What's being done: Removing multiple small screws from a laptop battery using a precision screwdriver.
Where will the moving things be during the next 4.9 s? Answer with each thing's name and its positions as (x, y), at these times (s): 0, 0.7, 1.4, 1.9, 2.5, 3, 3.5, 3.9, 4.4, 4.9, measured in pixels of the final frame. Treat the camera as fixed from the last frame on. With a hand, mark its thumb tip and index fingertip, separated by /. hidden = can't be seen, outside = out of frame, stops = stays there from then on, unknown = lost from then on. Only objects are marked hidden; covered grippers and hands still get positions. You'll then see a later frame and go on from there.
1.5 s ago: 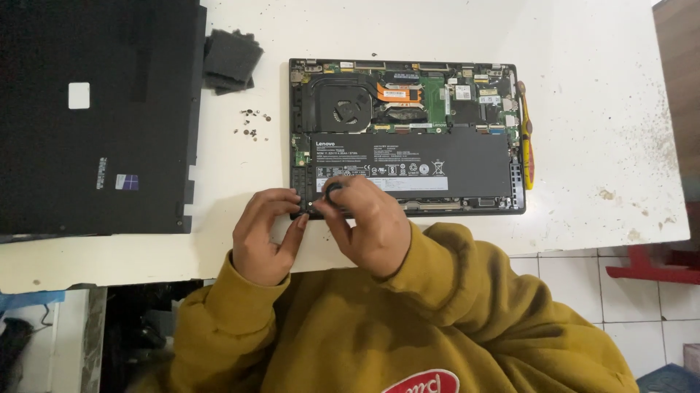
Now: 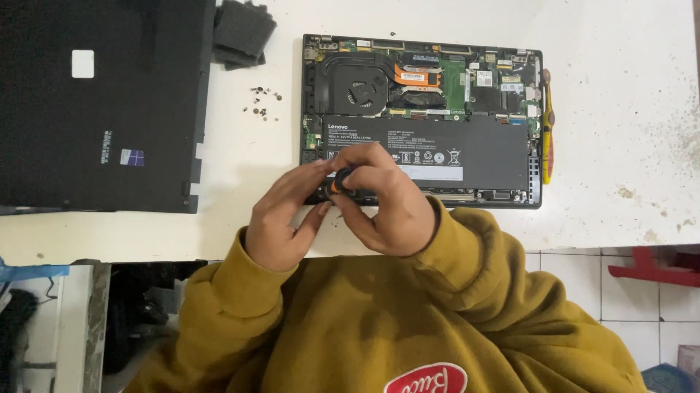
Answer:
black and orange precision screwdriver: (339, 183) (341, 193) (346, 180) (341, 180) (346, 171) (361, 165) (401, 145) (386, 157) (363, 162) (349, 169)
left hand: (325, 199)/(328, 174) (339, 200)/(329, 188) (302, 189)/(314, 182) (319, 193)/(325, 176) (312, 185)/(317, 175) (322, 195)/(321, 181) (315, 184)/(329, 179) (339, 181)/(349, 167) (284, 178)/(293, 161) (287, 179)/(300, 168)
right hand: (336, 193)/(347, 178) (339, 198)/(353, 197) (337, 193)/(356, 182) (329, 194)/(349, 177) (343, 180)/(358, 167) (368, 165)/(401, 144) (419, 129)/(470, 120) (401, 142)/(442, 127) (371, 161)/(405, 150) (352, 167)/(380, 152)

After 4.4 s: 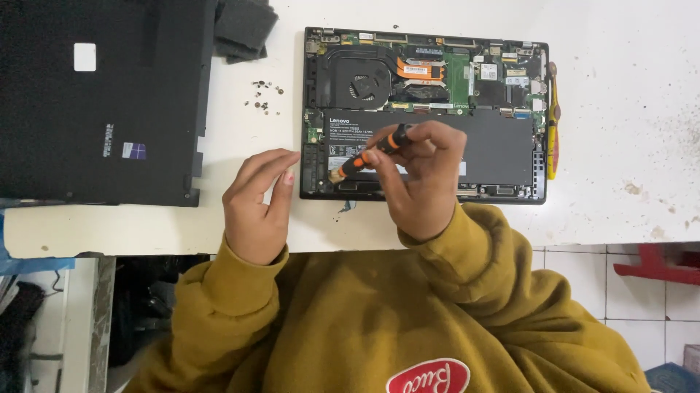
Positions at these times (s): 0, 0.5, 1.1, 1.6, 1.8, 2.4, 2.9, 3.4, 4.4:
black and orange precision screwdriver: (366, 156) (353, 163) (331, 162) (322, 164) (329, 157) (333, 167) (324, 165) (321, 175) (332, 169)
left hand: (288, 172)/(296, 155) (290, 173)/(303, 162) (331, 172)/(335, 159) (334, 175)/(315, 165) (332, 170)/(331, 170) (332, 177)/(332, 166) (334, 171)/(317, 167) (336, 176)/(326, 179) (334, 176)/(332, 145)
right hand: (375, 155)/(409, 144) (356, 161)/(384, 145) (323, 169)/(339, 160) (318, 172)/(327, 168) (321, 164)/(341, 163) (326, 173)/(341, 175) (322, 171)/(332, 173) (317, 183)/(329, 183) (334, 178)/(351, 175)

